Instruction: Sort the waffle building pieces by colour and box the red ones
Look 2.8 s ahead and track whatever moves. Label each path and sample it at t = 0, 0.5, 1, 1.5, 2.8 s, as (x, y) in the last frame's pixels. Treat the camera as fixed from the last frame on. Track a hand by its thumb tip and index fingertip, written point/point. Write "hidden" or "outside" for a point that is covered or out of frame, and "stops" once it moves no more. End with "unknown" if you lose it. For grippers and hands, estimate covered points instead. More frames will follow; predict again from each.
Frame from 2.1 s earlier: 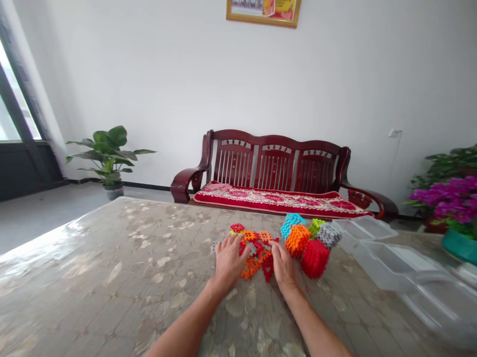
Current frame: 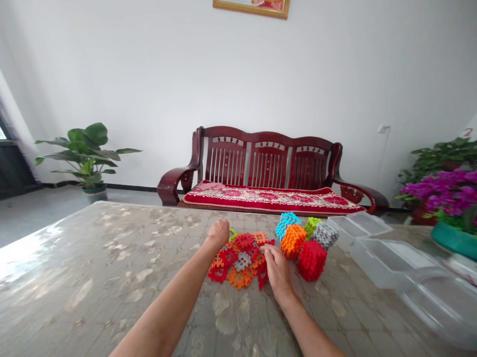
lime green square waffle piece: (233, 234) (230, 231) (231, 232) (228, 232) (239, 249)
left hand: (226, 231)/(226, 228) (222, 232)/(223, 230) (224, 238)/(228, 227) (223, 238)/(224, 228) (231, 279)/(219, 244)
right hand: (267, 249)/(260, 249) (267, 249)/(260, 249) (267, 251)/(260, 250) (267, 252)/(260, 250) (243, 256)/(242, 241)

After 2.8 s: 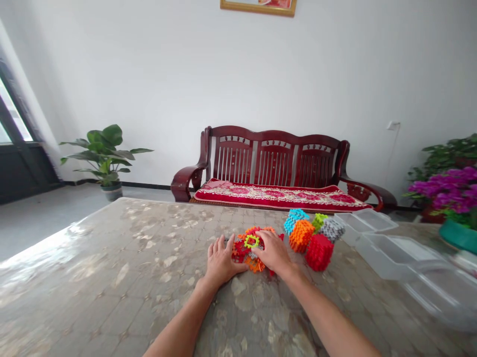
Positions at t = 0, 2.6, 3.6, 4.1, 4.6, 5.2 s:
lime green square waffle piece: (252, 241) (322, 216) stops
orange square waffle piece: (270, 232) (270, 232) (268, 234) (267, 235) (263, 232) (260, 231)
left hand: (245, 268)/(232, 237) (225, 244)/(226, 236) stops
right hand: (255, 248)/(254, 234) (320, 207)/(321, 205) (267, 242)/(265, 235) (267, 246)/(263, 235) (267, 236)/(260, 223) (261, 238)/(259, 225)

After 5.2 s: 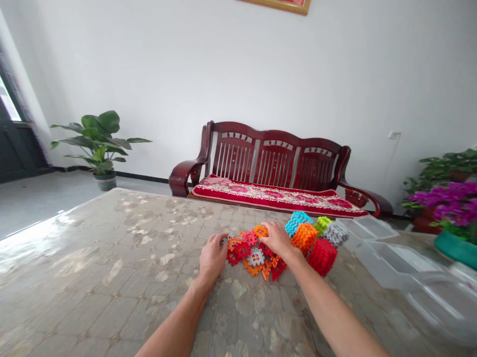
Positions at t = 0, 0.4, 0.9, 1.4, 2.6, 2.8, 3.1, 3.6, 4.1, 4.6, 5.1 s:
orange square waffle piece: (261, 231) (297, 222) (310, 227) (308, 228) (308, 228) (308, 228) (308, 228) hidden hidden hidden hidden
orange waffle piece: hidden (271, 232) (271, 232) (271, 232) (267, 233) (268, 234) (267, 235) (311, 220) (310, 224) (309, 228) (309, 228)
right hand: (262, 238)/(260, 225) (295, 227)/(299, 214) (310, 229)/(315, 219) (281, 247)/(276, 238) (270, 237)/(270, 234) (271, 237)/(270, 234) (274, 239)/(271, 227) (313, 224)/(313, 210) (314, 226)/(313, 214) (256, 236)/(253, 226) (257, 243)/(252, 235)

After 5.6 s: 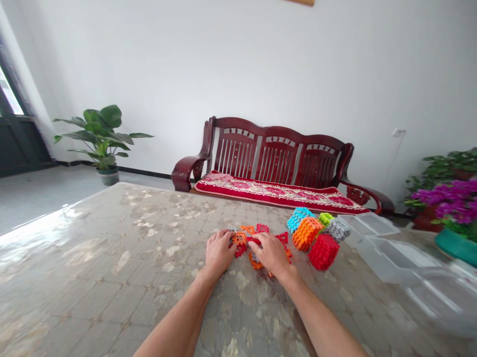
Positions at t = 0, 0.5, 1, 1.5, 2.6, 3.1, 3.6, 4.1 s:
orange open-frame waffle piece: (238, 239) (239, 238) (239, 236) (235, 230) (252, 233) (319, 215) (312, 221) (312, 222)
left hand: (234, 244)/(236, 235) (235, 241)/(236, 242) (238, 239)/(236, 239) (230, 228)/(230, 231) (233, 227)/(236, 227) (225, 230)/(228, 228) stops
right hand: (252, 241)/(250, 240) (271, 236)/(270, 228) (262, 244)/(258, 241) (255, 246)/(255, 234) (256, 242)/(256, 231) (318, 219)/(324, 213) (316, 222)/(320, 216) (261, 262)/(258, 247)

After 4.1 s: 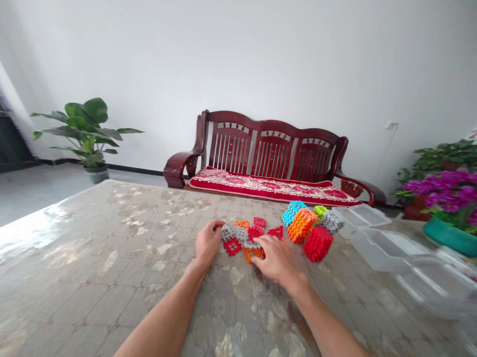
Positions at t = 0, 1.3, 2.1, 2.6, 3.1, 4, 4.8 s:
orange square waffle piece: (253, 255) (257, 257) (251, 250) (245, 251) (246, 255) (312, 208) (308, 215)
grey square waffle piece: (253, 245) (261, 237) stops
right hand: (256, 257)/(252, 242) (262, 260)/(256, 250) (258, 244)/(252, 244) (247, 260)/(246, 248) (256, 262)/(249, 244) (316, 214)/(318, 197) (269, 222)/(265, 217)

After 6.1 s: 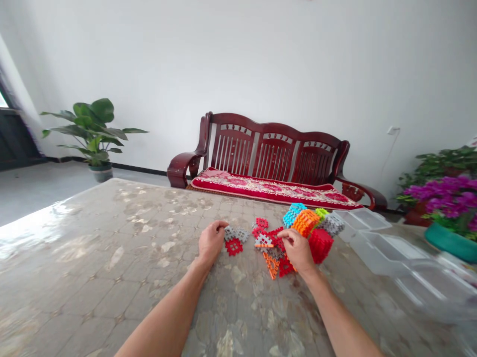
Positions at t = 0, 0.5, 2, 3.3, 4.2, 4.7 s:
orange triangular waffle piece: (251, 241) (262, 263) (265, 240) (309, 215) stops
right hand: (284, 239)/(278, 239) (260, 270)/(262, 254) (276, 245)/(276, 247) (321, 216)/(319, 218) (304, 256)/(295, 249) (294, 259)/(290, 248)

